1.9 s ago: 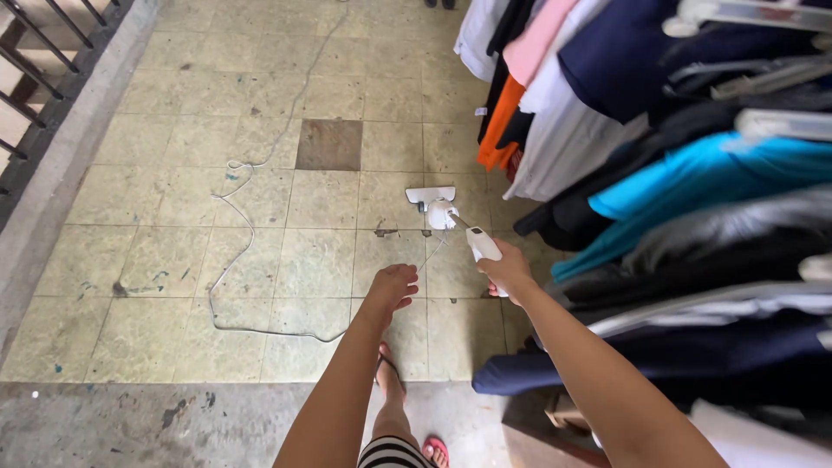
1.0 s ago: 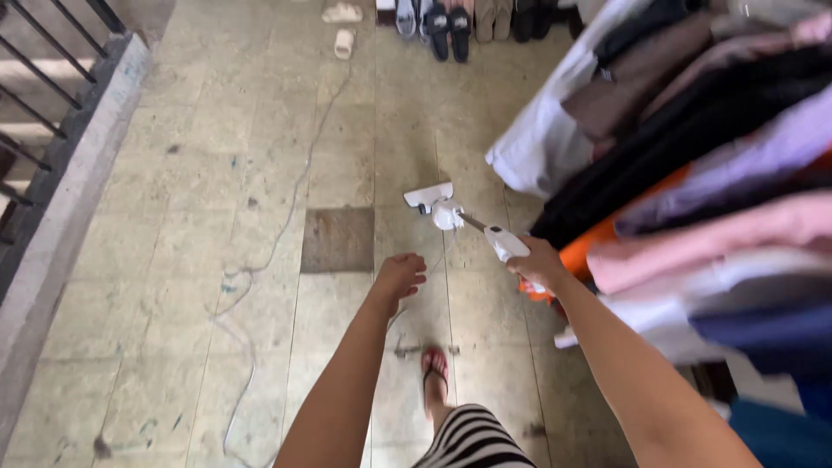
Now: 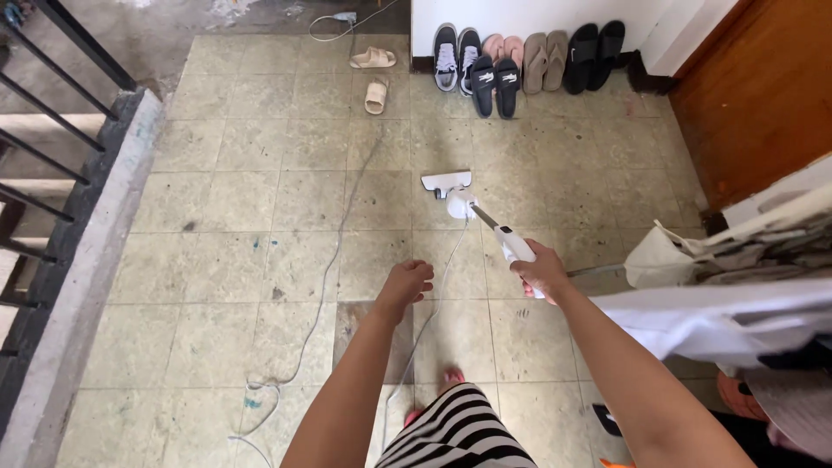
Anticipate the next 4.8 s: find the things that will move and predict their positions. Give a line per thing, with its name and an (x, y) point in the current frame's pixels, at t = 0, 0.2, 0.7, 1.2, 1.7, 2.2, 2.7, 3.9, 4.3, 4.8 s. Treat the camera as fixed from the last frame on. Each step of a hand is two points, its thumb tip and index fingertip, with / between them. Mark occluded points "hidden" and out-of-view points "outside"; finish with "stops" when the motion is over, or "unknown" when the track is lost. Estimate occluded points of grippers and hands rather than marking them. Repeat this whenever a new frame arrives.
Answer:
white and teal corded stick vacuum: (460, 204) (449, 173) (450, 100) (436, 65) (408, 65) (426, 117) (433, 114) (375, 61) (308, 36) (323, 17)
left hand: (430, 269)/(430, 267) (420, 235)/(422, 237) (442, 162)/(442, 170) (474, 121)/(474, 138) (464, 120)/(463, 135) (431, 167)/(426, 184) (377, 119)/(381, 133) (329, 87)/(334, 99) (313, 101)/(319, 111) (294, 43)/(301, 55)
right hand: (513, 268)/(511, 249) (502, 233)/(500, 213) (483, 161)/(489, 149) (469, 112)/(483, 104) (433, 101)/(450, 96) (390, 140)/(404, 157) (389, 141)/(407, 153) (324, 88)/(344, 99) (263, 73)/(287, 80) (278, 42)/(297, 53)

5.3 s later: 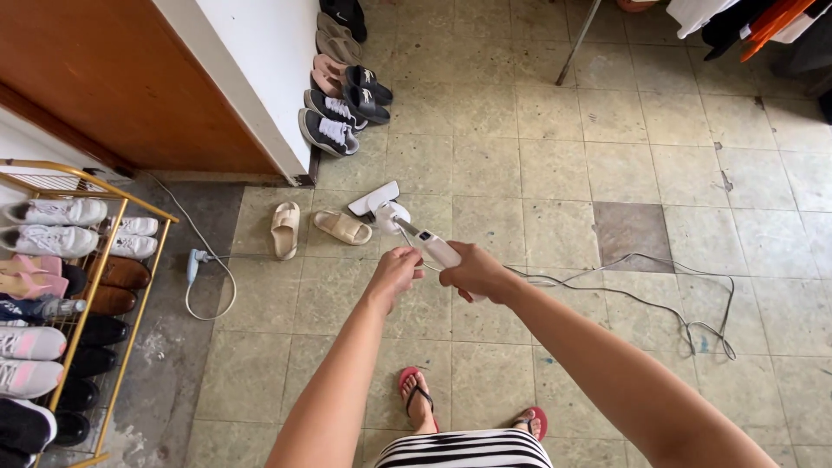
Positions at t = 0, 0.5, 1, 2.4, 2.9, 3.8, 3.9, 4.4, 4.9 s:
white and teal corded stick vacuum: (393, 218) (395, 214) (505, 224) (457, 210) (374, 218) (340, 220) (330, 229) (309, 224) (268, 258)
left hand: (418, 251)/(421, 253) (466, 228)/(471, 243) (556, 248)/(559, 257) (454, 275)/(457, 276) (391, 275)/(401, 276) (351, 273)/(360, 278) (337, 279)/(345, 284) (306, 298)/(318, 297) (327, 269)/(340, 279)
right hand: (444, 281)/(435, 263) (458, 265)/(461, 242) (545, 270)/(547, 255) (481, 275)/(485, 265) (400, 272)/(404, 266) (351, 287)/(358, 278) (340, 295)/(350, 285) (326, 287)/(336, 277) (300, 320)/(304, 313)

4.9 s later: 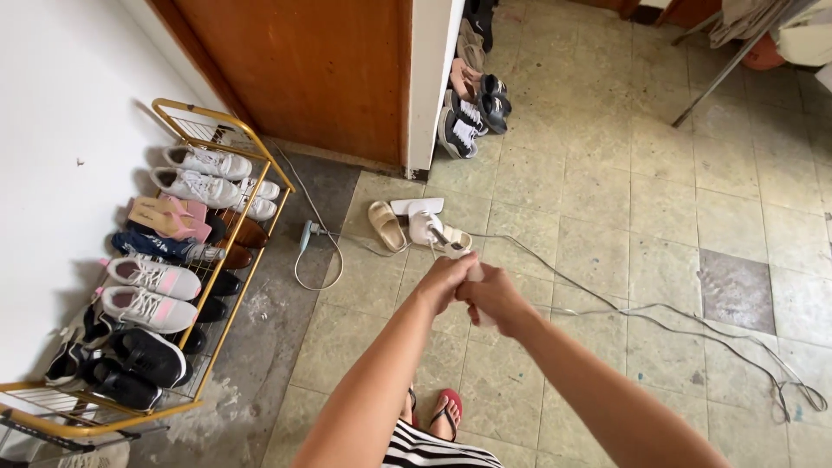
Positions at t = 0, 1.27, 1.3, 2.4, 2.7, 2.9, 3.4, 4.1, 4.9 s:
white and teal corded stick vacuum: (425, 227) (292, 181) (293, 177) (275, 177) (333, 189) (349, 184) (420, 203) (477, 188) (532, 192)
left hand: (474, 249)/(479, 263) (298, 221)/(312, 236) (295, 220)/(308, 237) (340, 201)/(343, 212) (377, 223)/(382, 233) (389, 228)/(396, 234) (477, 234)/(483, 248) (497, 257)/(498, 262) (556, 270)/(573, 252)
right hand: (458, 293)/(459, 287) (265, 238)/(273, 233) (266, 233)/(275, 231) (311, 227)/(324, 203) (343, 248)/(366, 220) (360, 254)/(384, 224) (450, 258)/(460, 243) (546, 273)/(554, 269) (664, 303)/(659, 295)

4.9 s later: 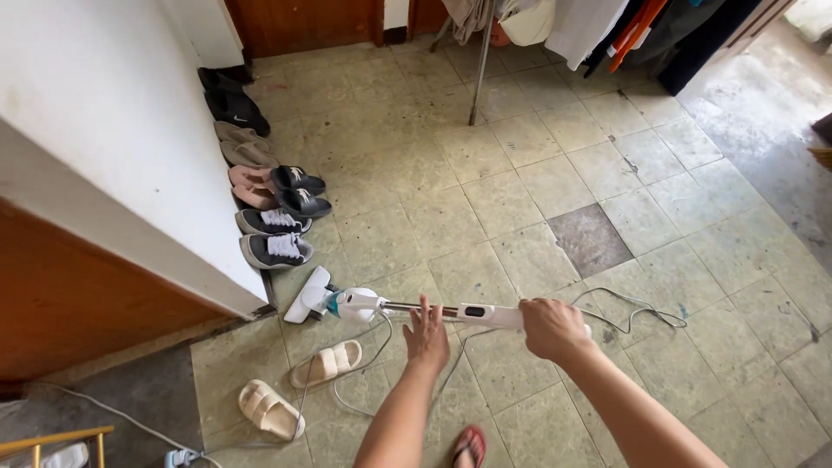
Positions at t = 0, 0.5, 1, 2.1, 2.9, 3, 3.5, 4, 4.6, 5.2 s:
white and teal corded stick vacuum: (360, 306) (362, 277) (341, 265) (332, 260) (329, 258) (326, 259) (340, 263) stops
left hand: (435, 336)/(437, 308) (457, 278)/(457, 273) (428, 253)/(404, 238) (329, 285)/(323, 268) (335, 279)/(320, 258) (334, 280)/(319, 260) (337, 293)/(319, 274) (298, 336)/(279, 323) (237, 430)/(225, 424) outside
right hand: (537, 324)/(528, 317) (522, 265)/(504, 237) (443, 241)/(433, 230) (450, 210)/(446, 207) (442, 229)/(440, 223) (434, 228)/(428, 219) (428, 250)/(425, 238) (455, 260)/(454, 251) (432, 281)/(425, 266) (348, 377)/(344, 356)

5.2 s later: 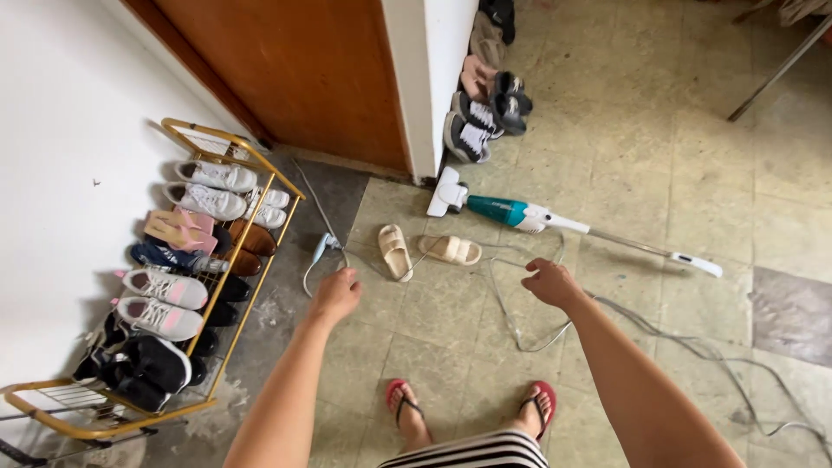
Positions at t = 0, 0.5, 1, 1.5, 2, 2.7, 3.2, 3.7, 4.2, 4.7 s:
cream slide sandal: (395, 252) (395, 252) (395, 252) (437, 222) (433, 204) (420, 181) (475, 185) (611, 170) (643, 138) (674, 26)
cream slide sandal: (450, 250) (450, 250) (450, 250) (493, 228) (532, 240) (506, 193) (528, 209) (661, 175) (671, 141) (691, 55)
left hand: (358, 282)/(352, 269) (395, 258)/(392, 247) (416, 222)/(419, 219) (443, 228)/(436, 199) (435, 215)/(435, 208) (437, 188)/(436, 181) (494, 197)/(512, 187) (640, 196)/(640, 181) (674, 140)/(657, 133) (702, 40)/(687, 35)
right hand: (524, 282)/(529, 268) (513, 286)/(522, 276) (490, 250)/(506, 248) (499, 237)/(524, 237) (531, 254)/(540, 245) (512, 209)/(509, 181) (533, 220)/(522, 197) (655, 193)/(653, 176) (722, 160)/(721, 129) (813, 57)/(814, 33)

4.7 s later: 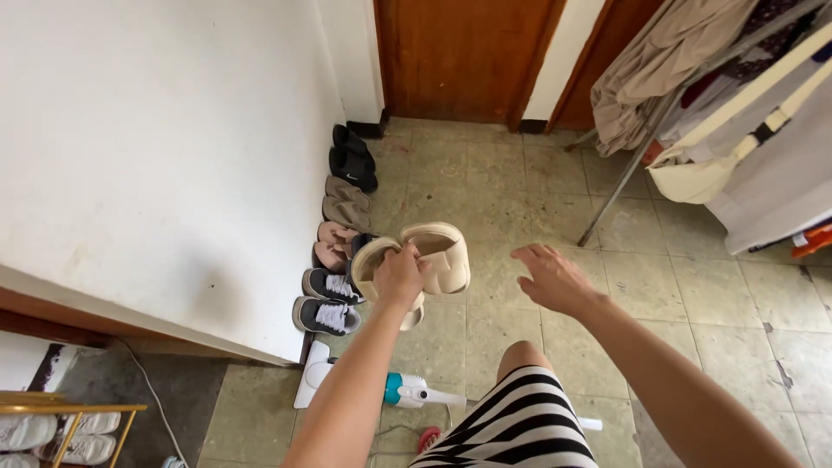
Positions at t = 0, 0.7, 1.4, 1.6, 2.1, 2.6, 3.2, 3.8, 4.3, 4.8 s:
cream slide sandal: (382, 277) (376, 206) (391, 193) (396, 178) (398, 191) (376, 219) stops
cream slide sandal: (438, 257) (411, 198) (402, 192) (407, 179) (415, 181) (389, 215) (379, 220) stops
left hand: (429, 264)/(416, 257) (411, 186)/(399, 186) (407, 196)/(397, 175) (405, 185)/(389, 170) (408, 187)/(399, 184) (391, 213)/(377, 213) (401, 231)/(389, 234) (429, 217)/(415, 230) (470, 278)/(455, 299) (462, 340)/(443, 360)
right hand: (521, 282)/(515, 254) (447, 176)/(423, 161) (417, 164)/(409, 165) (419, 149)/(414, 151) (418, 148)/(415, 152) (379, 190)/(376, 195) (385, 203)/(374, 207) (409, 180)/(398, 189) (401, 215)/(386, 225) (400, 286)/(381, 294)

